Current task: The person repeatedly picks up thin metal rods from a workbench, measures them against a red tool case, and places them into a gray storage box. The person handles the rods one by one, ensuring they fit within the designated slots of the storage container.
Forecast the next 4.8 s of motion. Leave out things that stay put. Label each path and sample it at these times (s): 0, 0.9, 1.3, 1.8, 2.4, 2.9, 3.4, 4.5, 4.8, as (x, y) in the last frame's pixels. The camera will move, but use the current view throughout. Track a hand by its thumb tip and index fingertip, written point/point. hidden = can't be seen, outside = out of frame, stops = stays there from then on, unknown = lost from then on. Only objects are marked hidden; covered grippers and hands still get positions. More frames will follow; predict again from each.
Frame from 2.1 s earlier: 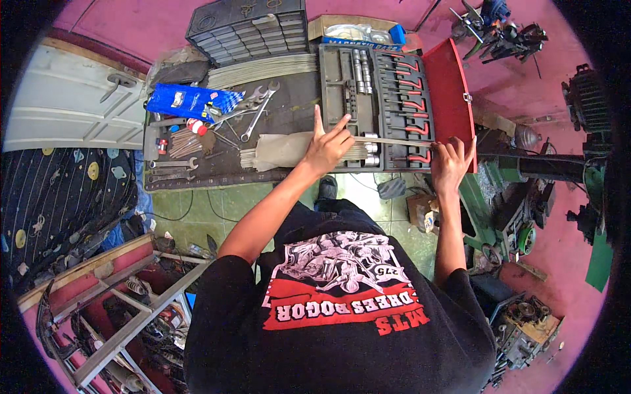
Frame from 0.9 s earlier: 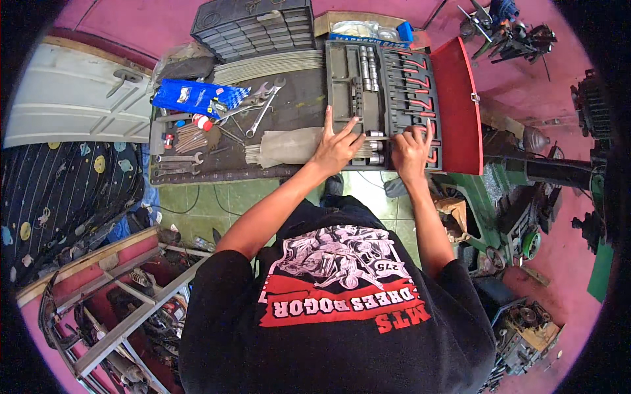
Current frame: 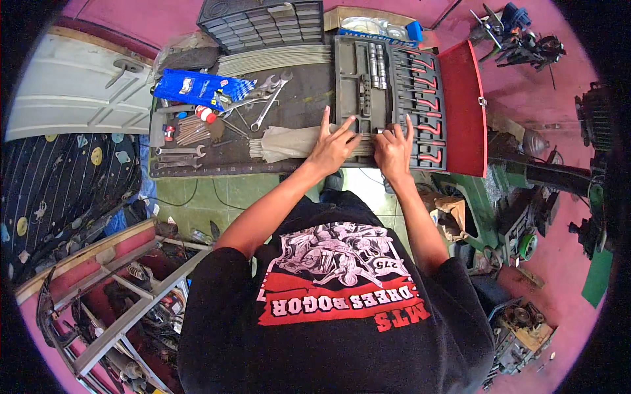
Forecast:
left hand: (350, 145)/(359, 137) (349, 151)/(357, 143) (354, 151)/(355, 144) (316, 109)/(319, 104) (276, 74)/(277, 68) (266, 73)/(270, 66) (265, 70)/(269, 61) (265, 67)/(268, 66) (265, 69)/(266, 66)
right hand: (381, 143)/(377, 139) (379, 148)/(375, 140) (375, 146)/(375, 139) (335, 106)/(334, 102) (295, 69)/(289, 59) (293, 65)/(290, 54) (293, 63)/(290, 59) (294, 68)/(293, 62) (297, 68)/(292, 63)

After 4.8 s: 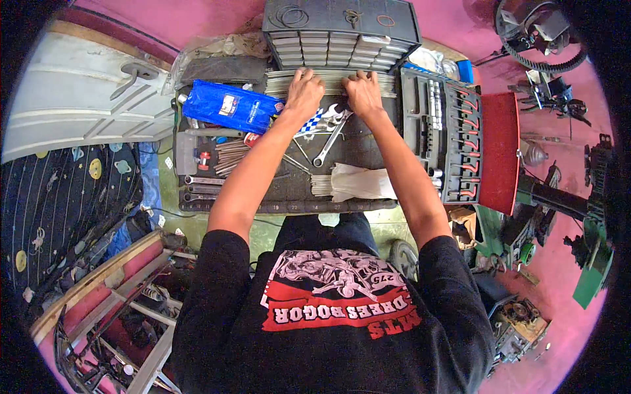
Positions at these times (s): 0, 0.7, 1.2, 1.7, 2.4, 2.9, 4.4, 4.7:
thin metal rod: hidden (334, 90) (354, 96) (417, 144) (467, 189) (475, 196) (441, 183) (422, 183)
left hand: (318, 90)/(318, 86) (324, 94)/(326, 92) (330, 98)/(333, 94) (395, 145)/(395, 141) (440, 184)/(449, 185) (449, 190)/(456, 191) (415, 182)/(423, 182) (403, 186)/(411, 185)
right hand: (351, 92)/(346, 86) (376, 96)/(371, 89) (407, 108)/(402, 102) (466, 153)/(463, 149) (503, 203)/(501, 198) (511, 209)/(509, 204) (482, 191)/(480, 188) (468, 187)/(466, 185)

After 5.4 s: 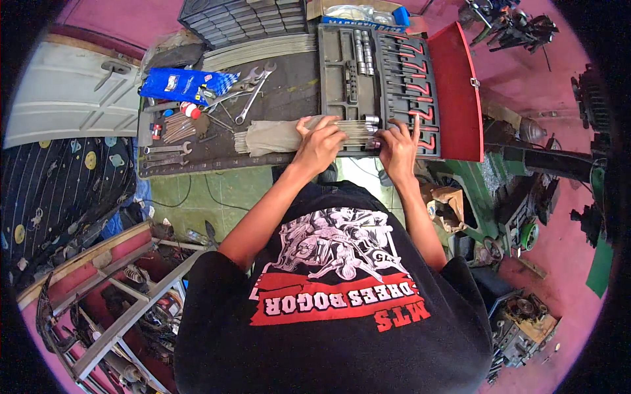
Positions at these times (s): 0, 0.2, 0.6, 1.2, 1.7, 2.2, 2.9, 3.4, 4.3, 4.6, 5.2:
left hand: (335, 144)/(344, 140) (338, 143)/(346, 140) (334, 144)/(340, 139) (327, 141)/(333, 133) (234, 149)/(227, 143) (244, 153)/(236, 144) (236, 127)/(230, 117) (243, 69)/(242, 59) (248, 61)/(247, 51) stops
right hand: (387, 141)/(379, 134) (375, 141)/(371, 135) (367, 140)/(362, 135) (364, 139)/(359, 130) (370, 154)/(380, 132) (360, 160)/(375, 138) (330, 117)/(332, 95) (269, 67)/(268, 53) (260, 55)/(260, 45) (259, 55)/(261, 51) (260, 54)/(264, 56)

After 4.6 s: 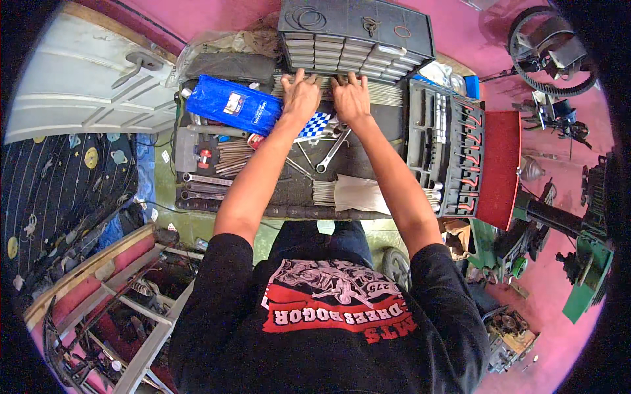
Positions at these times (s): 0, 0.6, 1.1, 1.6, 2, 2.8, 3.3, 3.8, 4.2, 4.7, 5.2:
thin metal rod: hidden hidden hidden hidden hidden (348, 99) (388, 121) (429, 148) (482, 191) (480, 205) (466, 198)
left hand: (317, 89)/(318, 80) (318, 86)/(319, 84) (316, 86)/(318, 87) (316, 89)/(319, 89) (318, 89)/(319, 87) (321, 101)/(325, 98) (364, 123)/(367, 119) (396, 146)/(399, 144) (445, 185)/(450, 185) (449, 200)/(454, 198) (433, 198)/(438, 194)
right hand: (335, 88)/(335, 82) (335, 87)/(337, 89) (338, 88)/(335, 85) (341, 96)/(335, 87) (341, 92)/(338, 86) (411, 105)/(406, 100) (447, 135)/(443, 129) (477, 166)/(473, 157) (517, 205)/(517, 194) (516, 220)/(516, 211) (505, 210)/(504, 200)

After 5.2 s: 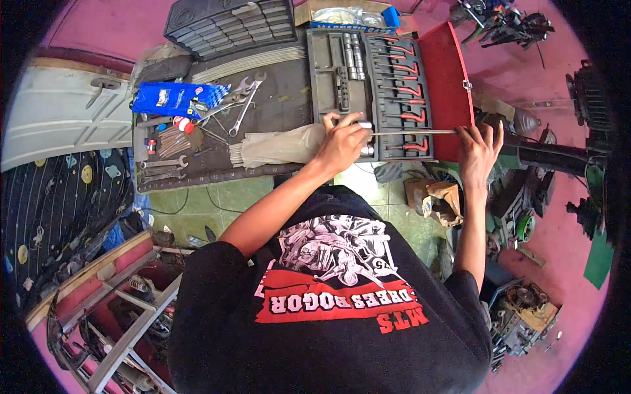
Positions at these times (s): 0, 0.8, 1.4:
thin metal rod: (405, 132) (377, 131) (373, 130)
left hand: (364, 140)/(369, 135) (343, 136)/(345, 129) (336, 138)/(340, 131)
right hand: (466, 139)/(461, 126) (439, 133)/(435, 125) (435, 132)/(430, 124)

